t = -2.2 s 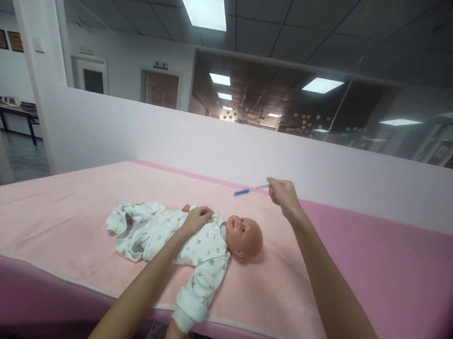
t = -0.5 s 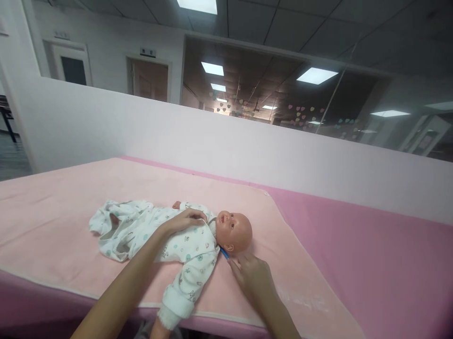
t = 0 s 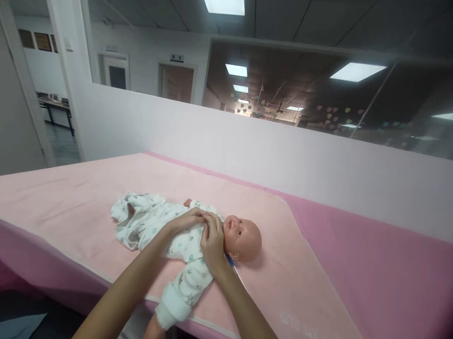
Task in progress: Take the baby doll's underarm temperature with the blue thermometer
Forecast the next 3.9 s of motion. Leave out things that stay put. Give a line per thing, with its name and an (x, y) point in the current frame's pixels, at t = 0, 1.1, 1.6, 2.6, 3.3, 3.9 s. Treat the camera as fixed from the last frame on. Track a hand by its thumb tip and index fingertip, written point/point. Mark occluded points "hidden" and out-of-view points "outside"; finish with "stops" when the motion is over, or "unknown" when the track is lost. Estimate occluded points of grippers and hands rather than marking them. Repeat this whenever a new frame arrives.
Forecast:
left hand: (207, 221)/(210, 225) (207, 219)/(213, 223) (200, 208)/(204, 210) (186, 225)/(190, 226) (188, 220)/(191, 223) (188, 227)/(193, 225)
right hand: (208, 224)/(202, 214) (209, 224)/(204, 216) (212, 229)/(205, 215) (198, 233)/(194, 229) (196, 228)/(195, 230) (199, 227)/(196, 229)

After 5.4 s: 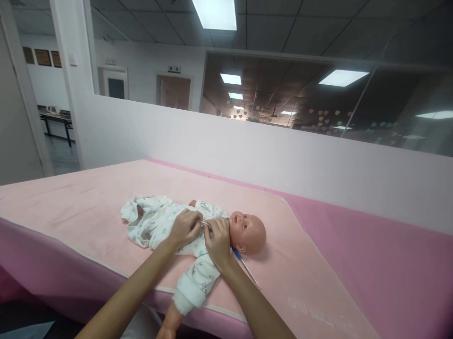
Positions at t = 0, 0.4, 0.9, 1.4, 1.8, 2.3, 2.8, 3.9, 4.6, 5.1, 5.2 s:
blue-tipped glass thermometer: (246, 268) (246, 268) (246, 268) (246, 268) (246, 268) (246, 268) (246, 268) (246, 268) (246, 268) (252, 268) (254, 263)
white patterned baby onesie: (185, 234) (185, 233) (184, 233) (184, 233) (184, 234) (186, 234) (186, 234) (186, 234) (183, 232) (183, 226) (181, 225)
left hand: (198, 221)/(201, 222) (198, 225)/(203, 223) (199, 224)/(201, 223) (200, 222)/(202, 220) (196, 221)/(201, 219) (186, 225)/(192, 223) (177, 227)/(180, 226) (181, 221)/(185, 221) (184, 202)/(187, 202) (213, 210)/(209, 217) (211, 204)/(205, 213)
right hand: (206, 224)/(204, 226) (206, 224)/(204, 226) (206, 225)/(204, 227) (206, 225)/(204, 228) (206, 225)/(205, 229) (208, 224)/(204, 225) (208, 223)/(205, 225) (208, 224)/(204, 226) (243, 257)/(240, 250) (265, 277)/(264, 280) (264, 271)/(264, 274)

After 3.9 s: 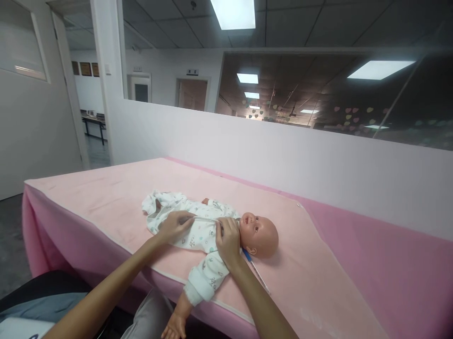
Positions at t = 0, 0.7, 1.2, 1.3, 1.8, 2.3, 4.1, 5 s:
white patterned baby onesie: (198, 231) (194, 220) (193, 200) (191, 197) (178, 191) (185, 198) (206, 219) (206, 219)
left hand: (193, 218)/(197, 218) (197, 200)/(199, 200) (225, 209)/(220, 216) (222, 203)/(217, 212) (219, 201)/(219, 208) (225, 196)/(227, 198) (227, 215)/(218, 213) (291, 229)/(295, 219)
right hand: (219, 222)/(215, 225) (253, 260)/(250, 252) (276, 283)/(274, 286) (274, 276)/(275, 279) (230, 208)/(227, 209) (226, 221)/(221, 219) (271, 215)/(264, 219) (269, 217)/(261, 221)

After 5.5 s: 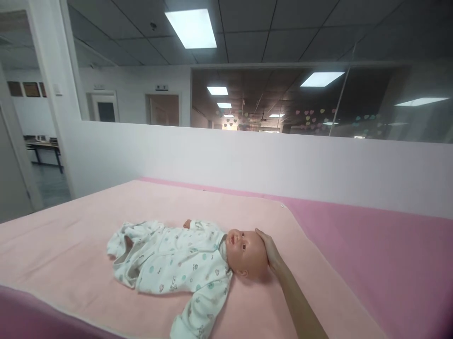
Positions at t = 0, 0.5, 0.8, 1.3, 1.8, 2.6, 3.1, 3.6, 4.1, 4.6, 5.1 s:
white patterned baby onesie: (180, 260) (180, 260) (180, 260) (180, 260) (180, 260) (180, 260) (169, 262) (164, 258) (160, 266) stops
left hand: (268, 249)/(277, 238) (222, 208)/(224, 194) (207, 218)/(209, 219) (209, 229)/(202, 231) (208, 229)/(202, 230) (206, 223)/(208, 219) (204, 224)/(208, 226) (201, 219)/(205, 221) (208, 232)/(211, 233) (209, 236)/(210, 236) (207, 236)/(212, 235)
right hand: (253, 229)/(248, 234) (257, 228)/(253, 229) (256, 228)/(250, 230) (254, 228)/(248, 232) (254, 228)/(246, 231) (259, 227)/(254, 228) (221, 237)/(219, 242) (215, 233)/(212, 234) (259, 318)/(258, 312) (254, 320)/(255, 328) (219, 261)/(219, 270)

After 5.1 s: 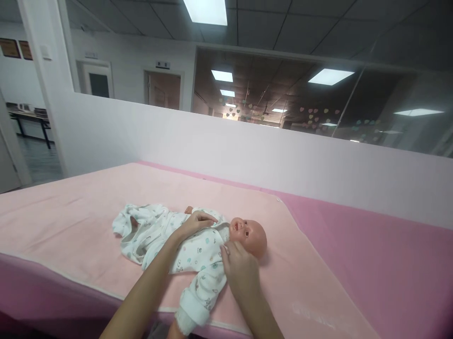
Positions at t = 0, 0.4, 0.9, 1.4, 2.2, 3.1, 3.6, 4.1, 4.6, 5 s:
left hand: (214, 222)/(218, 221) (213, 219)/(216, 218) (216, 224)/(218, 226) (214, 229)/(218, 228) (212, 228)/(217, 229) (211, 226)/(215, 224) (214, 226)/(218, 227) (199, 235)/(203, 226) stops
right hand: (227, 245)/(226, 252) (215, 232)/(211, 221) (216, 229)/(211, 224) (216, 229)/(213, 224) (216, 230)/(213, 222) (217, 229)/(212, 224) (215, 232)/(209, 225) (202, 234)/(198, 227) (204, 229)/(200, 229) (205, 229)/(201, 229)

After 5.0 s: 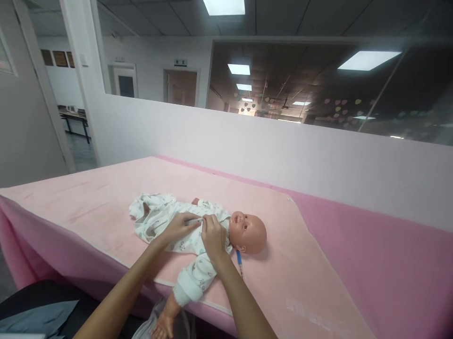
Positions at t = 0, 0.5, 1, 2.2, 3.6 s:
left hand: (200, 223)/(204, 219) (197, 223)/(198, 215) (194, 223)/(196, 218) (183, 228)/(188, 224) (180, 224)/(185, 222)
right hand: (205, 219)/(202, 220) (204, 219)/(201, 218) (197, 224)/(195, 221) (188, 226)/(186, 226) (188, 221)/(188, 220)

